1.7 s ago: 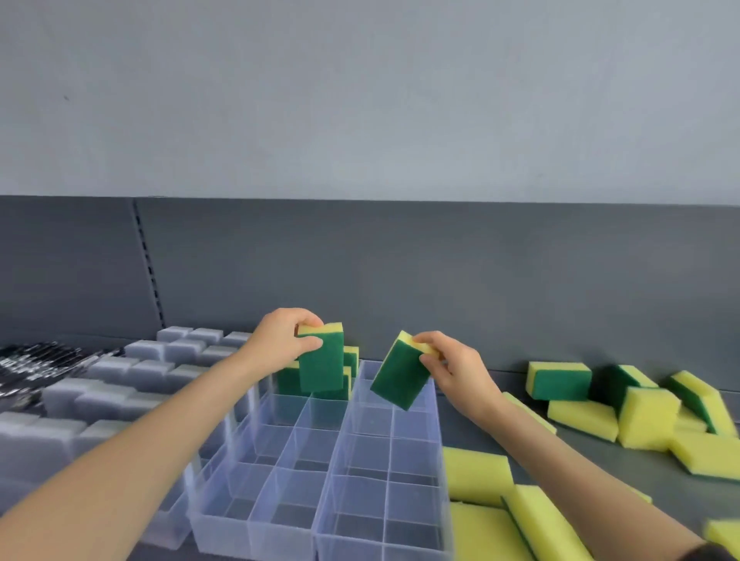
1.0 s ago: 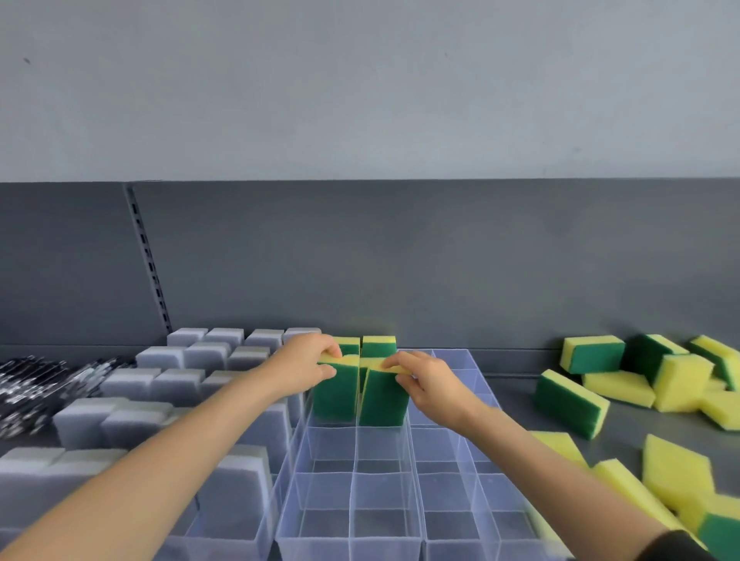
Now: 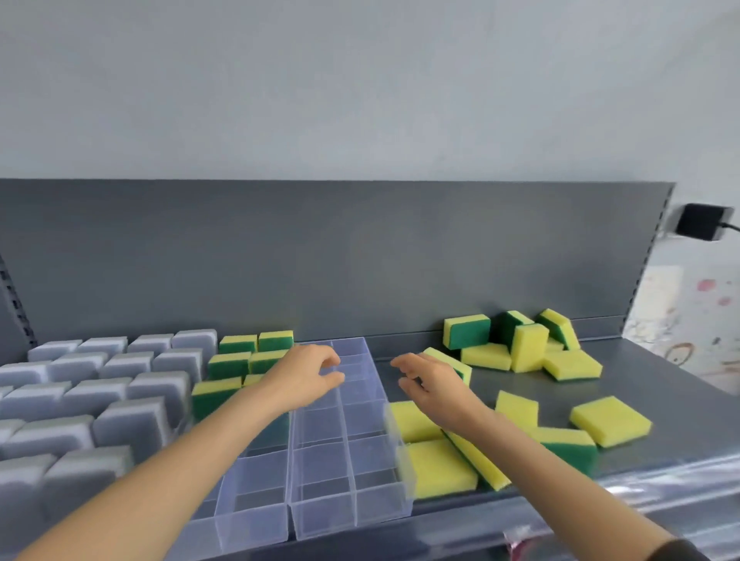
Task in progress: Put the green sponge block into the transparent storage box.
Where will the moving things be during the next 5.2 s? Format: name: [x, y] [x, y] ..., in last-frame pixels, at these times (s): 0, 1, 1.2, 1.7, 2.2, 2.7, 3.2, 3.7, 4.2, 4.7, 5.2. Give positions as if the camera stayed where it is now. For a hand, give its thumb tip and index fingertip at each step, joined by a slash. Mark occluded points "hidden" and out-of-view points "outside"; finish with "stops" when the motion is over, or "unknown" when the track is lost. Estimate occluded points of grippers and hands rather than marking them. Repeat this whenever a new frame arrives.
green and yellow sponge: [478, 459] [478, 459] [490, 465] [467, 382] [318, 362] [193, 405] [200, 425] [206, 438] [213, 436] [221, 434] [221, 434]
green and yellow sponge: [564, 450] [525, 452] [528, 451] [519, 388] [403, 383] [265, 393] [260, 423] stops
left hand: [341, 369]/[338, 357] [476, 478]/[501, 434] [489, 481]/[505, 446] [472, 389]/[476, 366] [319, 365]/[320, 344] [188, 399]/[205, 368] [193, 416]/[210, 384] [209, 433]/[225, 389] [344, 390]/[344, 355] [492, 366]/[487, 337] [521, 325]/[520, 308]
right hand: [402, 372]/[389, 355] [533, 450]/[514, 412] [535, 439]/[518, 411] [526, 370]/[509, 335] [409, 363]/[408, 346] [283, 378]/[265, 355] [274, 412]/[254, 393] [267, 424]/[260, 383] [393, 393]/[398, 352] [556, 365]/[555, 335] [586, 337]/[589, 316]

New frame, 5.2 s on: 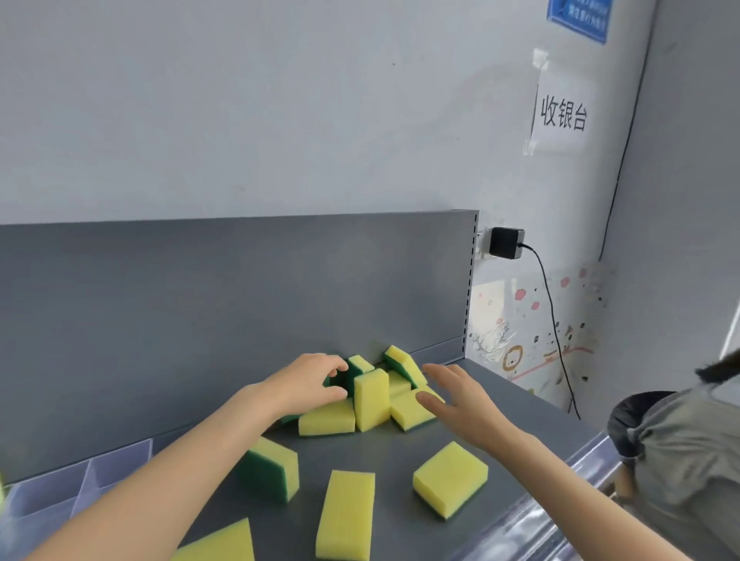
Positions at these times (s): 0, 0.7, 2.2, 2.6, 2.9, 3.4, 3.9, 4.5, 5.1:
green and yellow sponge: [357, 369] hidden [331, 394] [307, 427] [236, 506] outside hidden hidden hidden
green and yellow sponge: [404, 365] [404, 365] [393, 363] [372, 399] [324, 448] [139, 541] outside outside outside
left hand: [348, 387]/[350, 361] [391, 382]/[380, 352] [342, 374]/[338, 364] [305, 421]/[308, 395] [245, 461]/[236, 471] outside outside outside outside
right hand: [415, 389]/[418, 359] [405, 358]/[407, 341] [392, 349]/[393, 325] [373, 380]/[372, 350] [324, 429]/[322, 390] [146, 505]/[144, 453] outside outside outside

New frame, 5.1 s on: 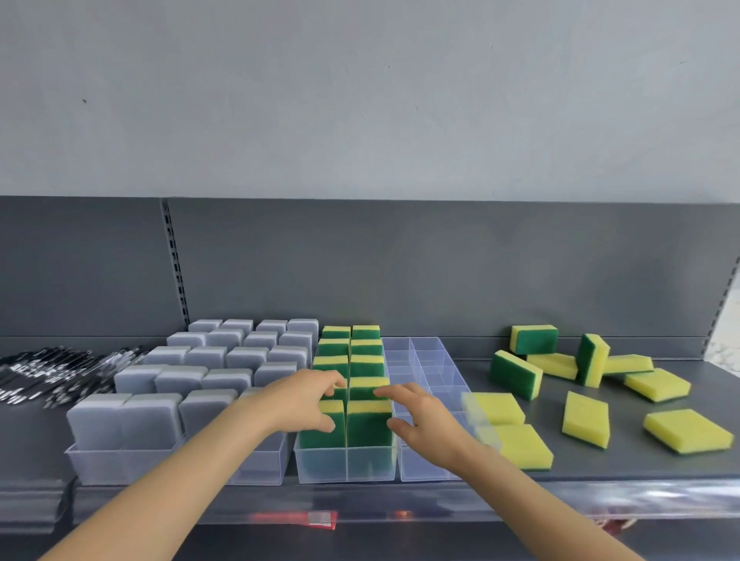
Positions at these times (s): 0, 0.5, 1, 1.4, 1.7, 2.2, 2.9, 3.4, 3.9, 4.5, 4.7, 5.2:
green and yellow sponge: [323, 425] [340, 423] [340, 423] hidden hidden hidden hidden hidden hidden hidden hidden hidden
green and yellow sponge: [592, 360] [592, 360] [592, 360] [592, 360] [592, 360] [592, 360] [604, 336] [556, 314] [450, 308] [405, 321] [397, 326] [399, 339]
green and yellow sponge: [627, 364] [627, 364] [627, 364] [627, 364] [627, 364] [627, 364] [639, 334] [602, 316] [509, 313] [439, 321] [434, 322] [427, 340]
left hand: [335, 420]/[349, 379] [437, 369]/[437, 348] [540, 373]/[536, 356] [576, 356]/[573, 340] [575, 345]/[583, 327] [585, 353]/[614, 341] [591, 336]/[599, 326] [544, 313]/[547, 301] [440, 305]/[444, 293] [400, 315]/[403, 305] [393, 318]/[397, 307] [397, 334]/[403, 325]
right hand: [387, 411]/[372, 384] [506, 386]/[500, 357] [637, 393]/[632, 365] [678, 386]/[673, 366] [665, 367]/[663, 350] [643, 367]/[630, 339] [646, 347]/[644, 333] [607, 317]/[605, 308] [513, 309]/[510, 300] [446, 316]/[439, 303] [440, 315]/[431, 305] [430, 337]/[419, 329]

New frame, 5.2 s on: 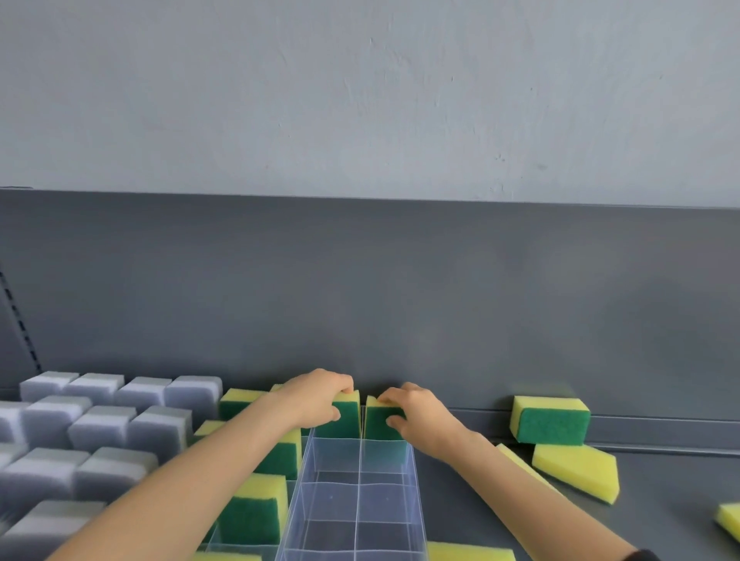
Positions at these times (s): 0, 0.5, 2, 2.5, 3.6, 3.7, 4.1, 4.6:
green and yellow sponge: [549, 420] [549, 420] [552, 423] [566, 431] [481, 393] [441, 390] [333, 407] [331, 439]
green and yellow sponge: [731, 519] [731, 519] [662, 484] [655, 469] [587, 430] [555, 424] [422, 410] [397, 444]
left hand: [338, 408]/[352, 387] [367, 392]/[374, 363] [530, 433]/[521, 403] [550, 438]/[539, 412] [462, 392]/[454, 353] [417, 389]/[413, 357] [311, 397]/[331, 367] [319, 418]/[343, 387]
right hand: [389, 413]/[377, 394] [411, 414]/[405, 371] [673, 518]/[665, 457] [684, 489]/[673, 472] [626, 418]/[608, 399] [588, 414]/[575, 397] [455, 397]/[439, 385] [422, 420]/[402, 411]

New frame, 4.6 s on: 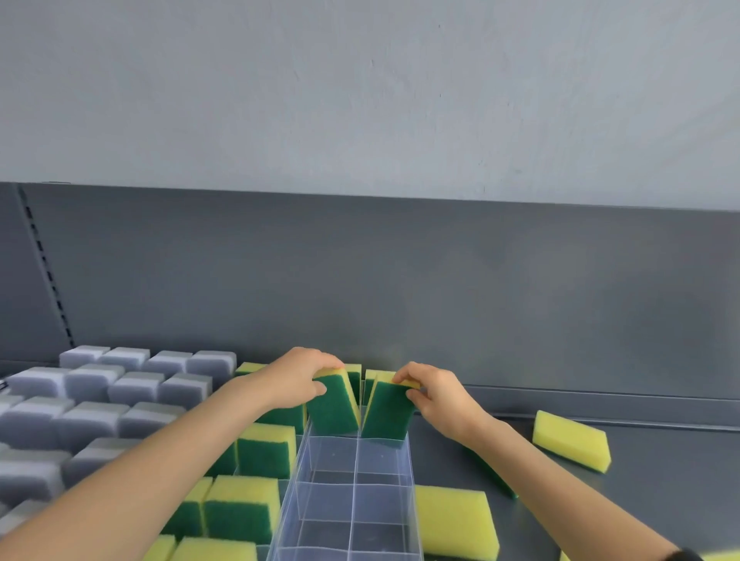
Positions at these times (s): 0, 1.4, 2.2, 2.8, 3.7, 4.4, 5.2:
green and yellow sponge: [580, 541] [580, 541] [580, 541] [605, 538] [592, 478] [341, 413] [333, 457]
green and yellow sponge: outside outside outside outside outside [466, 450] [384, 461]
left hand: [323, 384]/[344, 360] [475, 425]/[490, 399] outside/[621, 523] outside/[621, 523] [603, 483]/[605, 452] [337, 407]/[349, 373] [327, 453]/[351, 420]
right hand: [412, 387]/[395, 379] [545, 467]/[537, 429] outside/[730, 553] outside/[734, 543] outside/[732, 490] [482, 435]/[474, 408] [396, 452]/[380, 437]

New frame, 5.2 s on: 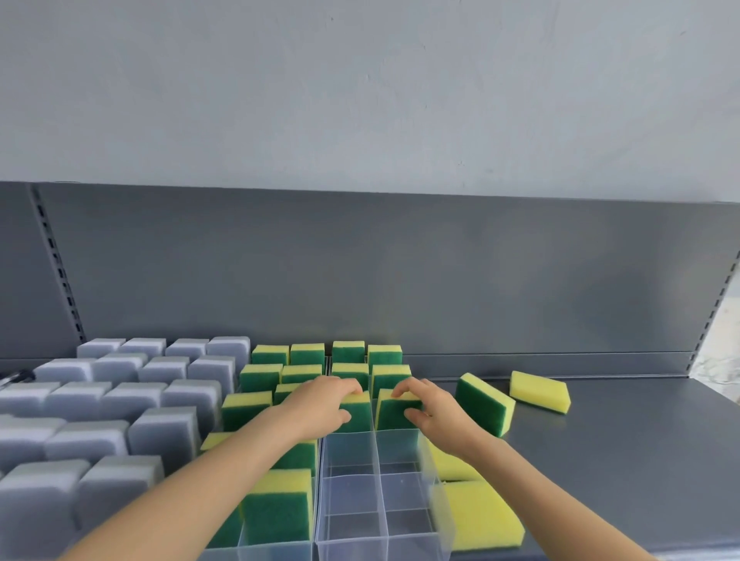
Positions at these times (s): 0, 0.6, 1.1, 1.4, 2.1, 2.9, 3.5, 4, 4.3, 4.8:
green and yellow sponge: [484, 404] [484, 404] [484, 404] [484, 404] [484, 404] [505, 385] [529, 381] [513, 363] [477, 361] [345, 393]
green and yellow sponge: [540, 391] [540, 391] [540, 391] [540, 391] [540, 391] [553, 398] [601, 391] [585, 368] [551, 365] [419, 399]
left hand: [349, 408]/[365, 382] [364, 397]/[364, 354] [430, 391]/[433, 357] [467, 388]/[469, 355] [490, 413]/[501, 376] [506, 393]/[498, 379] [531, 383]/[530, 370] [514, 359]/[514, 341] [478, 355]/[480, 336] [344, 386]/[346, 361]
right hand: [406, 403]/[391, 393] [414, 405]/[406, 366] [515, 420]/[516, 384] [557, 408]/[555, 381] [517, 395]/[510, 364] [548, 415]/[539, 385] [592, 378]/[584, 365] [576, 361]/[578, 347] [542, 355]/[545, 342] [422, 382]/[418, 366]

